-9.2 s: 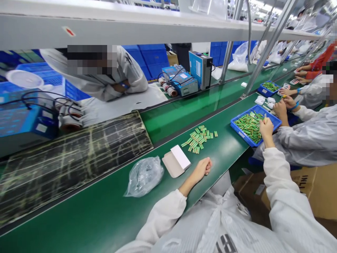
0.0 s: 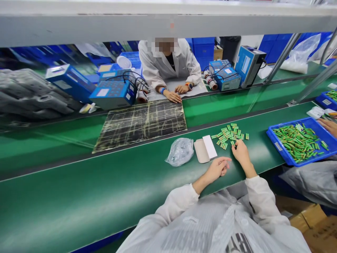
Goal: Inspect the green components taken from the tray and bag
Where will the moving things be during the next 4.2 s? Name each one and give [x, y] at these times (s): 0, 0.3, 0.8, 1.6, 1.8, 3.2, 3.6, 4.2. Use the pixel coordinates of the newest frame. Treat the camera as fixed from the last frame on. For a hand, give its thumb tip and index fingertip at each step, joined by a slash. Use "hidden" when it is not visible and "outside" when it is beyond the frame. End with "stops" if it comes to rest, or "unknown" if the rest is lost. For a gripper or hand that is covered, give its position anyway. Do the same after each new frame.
small yellow-handled blade tool: hidden [238, 150] [231, 160] [231, 160] [231, 160] [226, 158] [224, 159] [237, 152]
green battery pair: [233, 143] [229, 152] [226, 157] [225, 160] [226, 159] [221, 158] [221, 160] [229, 166]
left hand: [229, 160]/[230, 161] [226, 154]/[227, 163] [226, 155]/[221, 163] [226, 158]/[219, 166] [226, 157]/[220, 166] [225, 162]/[214, 166] [224, 165]/[214, 169] [230, 171]/[220, 176]
right hand: [234, 145]/[236, 146] [229, 153]/[233, 152] [232, 159]/[237, 167] [233, 162]/[239, 170] [232, 163]/[238, 170] [227, 159]/[230, 169] [224, 159]/[229, 169] [236, 152]/[240, 158]

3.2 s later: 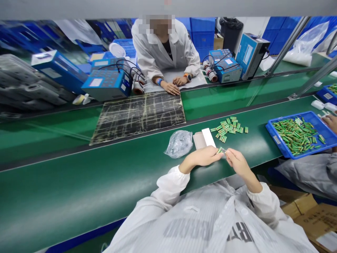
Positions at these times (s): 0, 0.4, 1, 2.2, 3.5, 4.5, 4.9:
small yellow-handled blade tool: [225, 151] [223, 152] [236, 145] hidden [234, 148] [238, 143] [239, 142]
green battery pair: [221, 150] [220, 152] [228, 158] hidden hidden hidden hidden
green battery pair: [224, 139] [224, 139] [224, 139] [224, 139] [224, 139] [228, 140] [232, 146]
left hand: [224, 155]/[213, 159] [223, 157]/[213, 162] [229, 163]/[219, 168] [243, 148]/[238, 156] [230, 148]/[226, 156] [233, 151]/[229, 153] [234, 151]/[232, 152]
right hand: [226, 151]/[229, 161] [223, 151]/[228, 162] [235, 145]/[239, 151] [305, 136]/[303, 136] [228, 149]/[231, 152] [227, 141]/[230, 141] [232, 142]/[236, 145]

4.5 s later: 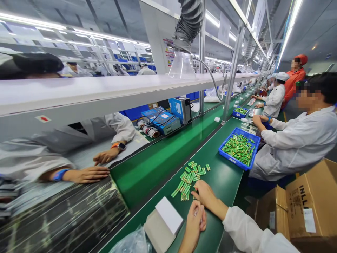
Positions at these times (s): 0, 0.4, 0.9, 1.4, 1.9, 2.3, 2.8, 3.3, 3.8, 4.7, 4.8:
small yellow-handled blade tool: [205, 188] [205, 185] [212, 194] [207, 198] [212, 198] [218, 196] [224, 194] hidden hidden hidden hidden
green battery pair: [194, 191] [201, 196] [207, 212] [201, 197] [205, 194] [222, 232] [223, 209] hidden hidden hidden hidden
left hand: [203, 205]/[202, 209] [203, 205]/[204, 204] [204, 203]/[207, 214] [197, 191]/[200, 205] [208, 195]/[203, 211] [224, 230]/[212, 246] [221, 206]/[219, 217] [208, 201]/[208, 213] [208, 200]/[207, 212] [200, 202]/[200, 211] [201, 202]/[204, 208]
right hand: [194, 193]/[196, 191] [199, 192]/[204, 191] [204, 199]/[209, 200] [210, 198]/[213, 209] [211, 199]/[217, 207] [232, 171]/[236, 180] [217, 197]/[223, 197] [237, 153]/[239, 153] [245, 147]/[246, 149] [204, 174]/[207, 177] [205, 172]/[207, 171]

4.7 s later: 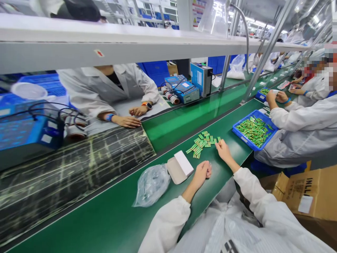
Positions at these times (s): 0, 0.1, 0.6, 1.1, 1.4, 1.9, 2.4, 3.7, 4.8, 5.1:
small yellow-handled blade tool: hidden hidden hidden hidden hidden [211, 161] [212, 161] [227, 159] hidden hidden
green battery pair: [215, 141] [215, 141] [215, 141] [213, 161] [206, 159] [207, 153] [210, 154] [220, 164] hidden hidden
left hand: [209, 161]/[208, 169] [210, 162]/[211, 168] [205, 159]/[205, 171] [210, 162]/[209, 170] [205, 154]/[204, 164] [204, 149]/[205, 158] [206, 151]/[209, 159] [218, 161]/[215, 170] [207, 157]/[208, 166] [210, 156]/[212, 164]
right hand: [216, 143]/[217, 147] [216, 142]/[218, 142] [216, 143]/[216, 142] [213, 165]/[210, 162] [221, 153]/[221, 159] [211, 159]/[213, 168] [212, 159]/[216, 169] [219, 162]/[224, 166] unknown

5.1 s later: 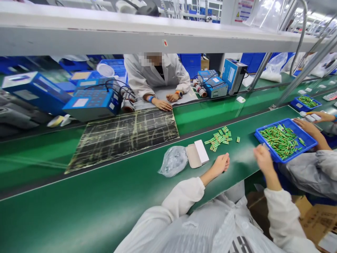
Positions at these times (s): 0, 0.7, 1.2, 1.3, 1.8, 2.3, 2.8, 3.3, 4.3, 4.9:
small yellow-handled blade tool: hidden hidden hidden [237, 149] [232, 148] [230, 150] [227, 155] [225, 152] hidden [244, 159]
green battery pair: [238, 139] [238, 138] [236, 145] [232, 150] [227, 154] [219, 149] [220, 150] [223, 147] [234, 164] [236, 165]
left hand: [229, 153]/[228, 161] [226, 152]/[222, 158] [224, 150]/[221, 153] [224, 150]/[223, 153] [231, 159]/[226, 160] [224, 152]/[220, 155] [224, 155]/[220, 157] [224, 148]/[221, 157] [233, 167]/[225, 173] [235, 164]/[229, 171]
right hand: [254, 149]/[258, 154] [234, 140]/[239, 144] [231, 145]/[237, 146] [229, 150]/[236, 151] [226, 153]/[227, 155] [230, 151]/[230, 154] [229, 153]/[232, 158] [225, 151]/[227, 158] [246, 146]/[247, 153] [236, 157]/[240, 162]

